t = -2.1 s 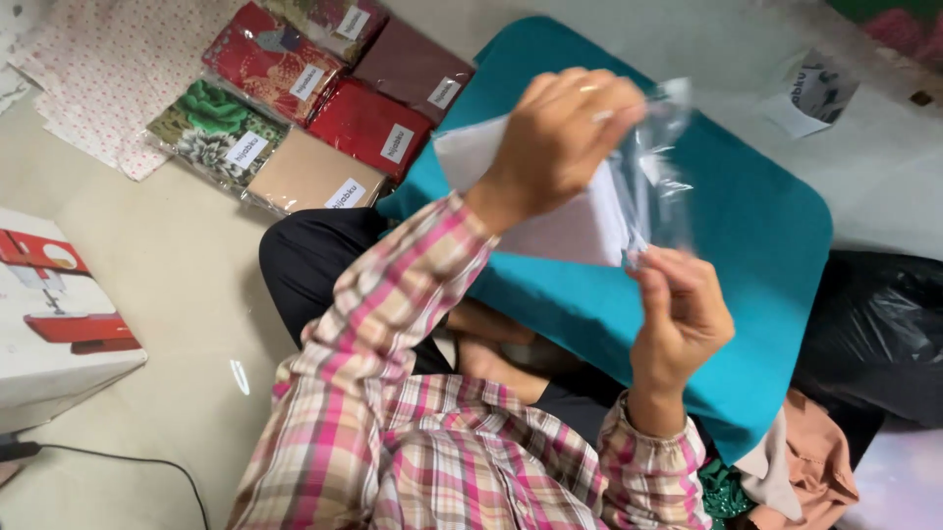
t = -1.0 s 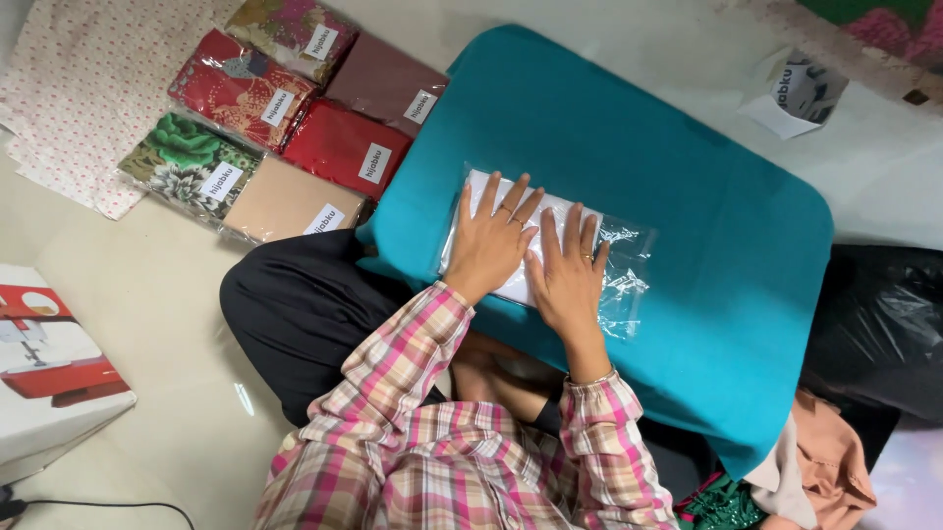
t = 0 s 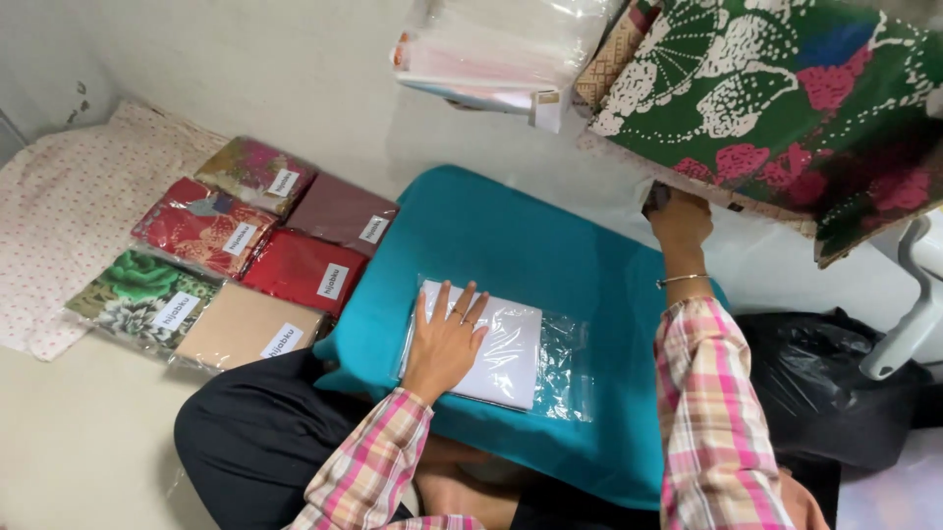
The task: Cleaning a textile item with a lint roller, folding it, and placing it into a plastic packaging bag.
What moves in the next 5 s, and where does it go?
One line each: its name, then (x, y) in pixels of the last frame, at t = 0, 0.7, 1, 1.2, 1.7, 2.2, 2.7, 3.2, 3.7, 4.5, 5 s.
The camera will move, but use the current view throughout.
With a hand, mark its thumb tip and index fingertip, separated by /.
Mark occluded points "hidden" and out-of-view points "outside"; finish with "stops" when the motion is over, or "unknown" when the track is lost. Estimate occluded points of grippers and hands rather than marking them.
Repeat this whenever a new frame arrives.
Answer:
folded white cloth in clear plastic bag: (486, 347) (486, 347) (477, 340) (476, 343) (481, 357) (480, 365) (475, 364) stops
small white hijabku label card: hidden (689, 199) (642, 334) (635, 393) (557, 385) (515, 395) (505, 385) (507, 388) (483, 365) (461, 344) (453, 344)
left hand: (488, 327)/(488, 296) (492, 334)/(496, 300) (581, 415)/(567, 377) (569, 405)/(566, 405) (584, 438)/(580, 435) (579, 464)/(579, 459) (571, 476)/(566, 459) (553, 459)/(554, 464) (548, 460)/(566, 461) (548, 463)/(563, 465) (556, 469)/(559, 447)
right hand: (659, 205)/(670, 209) (708, 216)/(719, 210) (650, 351)/(657, 319) (647, 402)/(650, 389) (564, 413)/(568, 396) (533, 412)/(536, 392) (533, 407)/(526, 395) (530, 418)/(517, 396) (516, 409)/(495, 377) (491, 395)/(473, 361) (481, 388)/(461, 353)

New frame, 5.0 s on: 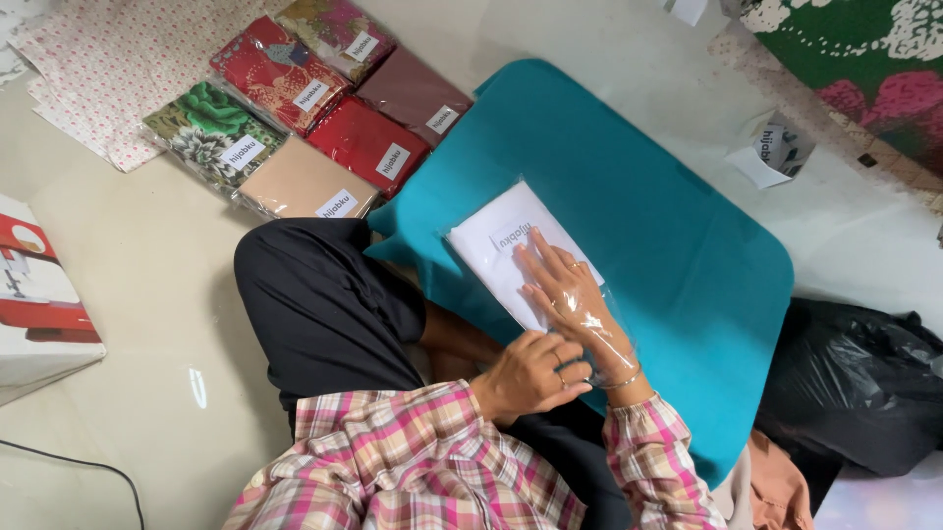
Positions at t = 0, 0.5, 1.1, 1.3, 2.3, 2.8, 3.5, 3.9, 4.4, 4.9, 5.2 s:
folded white cloth in clear plastic bag: (525, 261) (527, 268) (646, 288) (656, 292) (674, 291) (631, 257) (596, 276) (596, 275) (599, 270) (601, 266) (602, 262)
small white hijabku label card: (511, 238) (513, 242) (586, 278) (599, 315) (627, 324) hidden hidden hidden hidden hidden hidden
left hand: (584, 377)/(592, 359) (568, 297)/(577, 269) (695, 261)/(693, 233) (689, 252)/(687, 220) (664, 204)/(657, 208) (586, 277)/(591, 266) (533, 326)/(536, 324) (546, 284)/(541, 289) (548, 284)/(540, 280) (541, 277)/(541, 278) (563, 324)/(575, 292)
right hand: (529, 287)/(516, 249) (592, 345)/(588, 317) (703, 380)/(745, 327) (760, 310)/(762, 294) (791, 282)/(782, 280) (693, 327)/(689, 326) (621, 371)/(611, 368) (630, 332)/(618, 338) (590, 345)/(601, 324) (554, 328)/(576, 287) (559, 322)/(593, 278)

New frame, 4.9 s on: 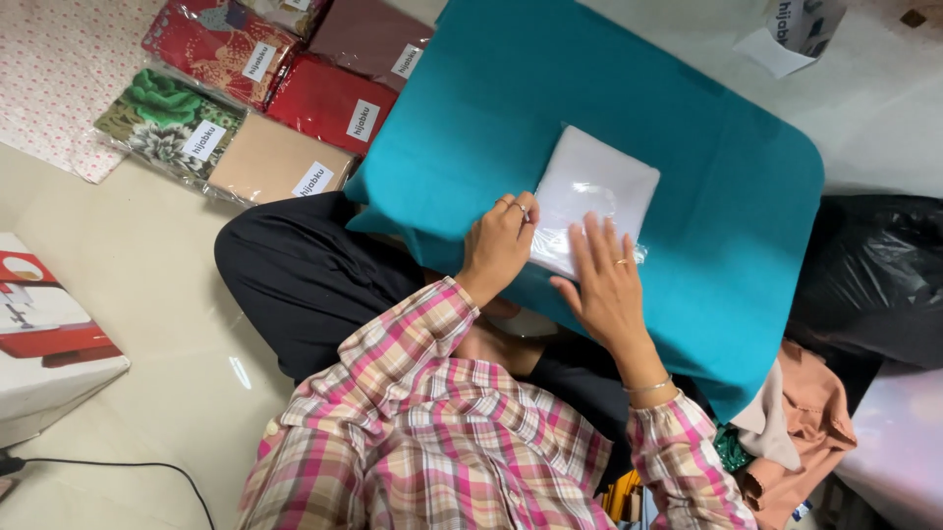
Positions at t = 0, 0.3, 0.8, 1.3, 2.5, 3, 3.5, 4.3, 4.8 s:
folded white cloth in clear plastic bag: (592, 203) (595, 198) (606, 199) (589, 217) (593, 209) (584, 226) (583, 224) (585, 222) (591, 210)
left hand: (530, 225)/(530, 227) (560, 271)/(569, 236) (572, 208)/(575, 186) (582, 153)/(561, 137) (594, 191)/(601, 147) (574, 166)/(551, 131) (572, 166)/(560, 150) (568, 164)/(551, 152) (578, 158)/(561, 157)
right hand: (549, 277)/(568, 230) (556, 270)/(587, 217) (622, 264)/(652, 232) (653, 181)/(674, 163) (593, 197)/(602, 167) (641, 195)/(669, 189) (653, 186)/(691, 172) (567, 204)/(590, 169) (556, 218)/(586, 178)

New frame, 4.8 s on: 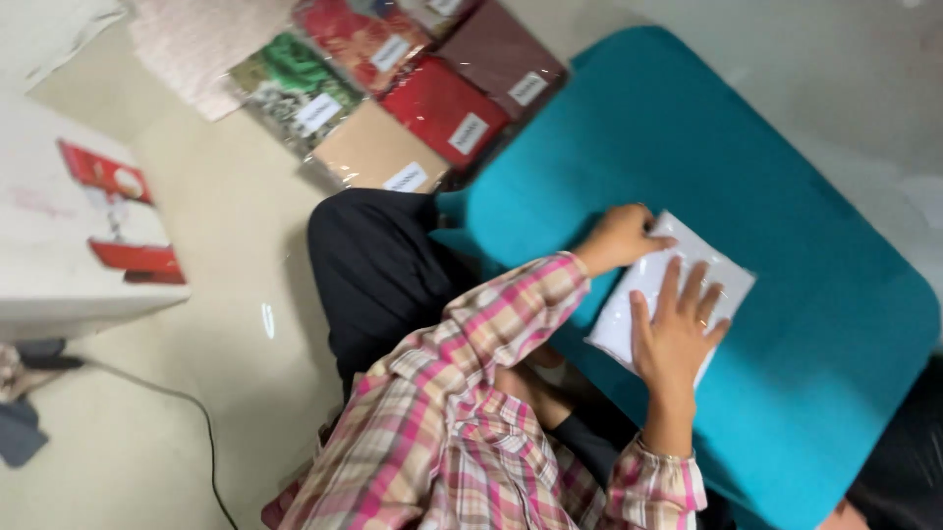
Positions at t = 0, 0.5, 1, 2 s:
folded white cloth in clear plastic bag: (670, 299) (642, 303) (329, 54) (447, 95)
small white hijabku label card: (635, 340) (634, 345) (362, 86) (465, 117)
left hand: (675, 245)/(654, 236) (634, 282)/(629, 234) (302, 59)/(280, 38) (440, 73)/(409, 49)
right hand: (633, 296)/(674, 266) (721, 334)/(755, 316) (632, 328)/(646, 311) (638, 325)/(647, 307)

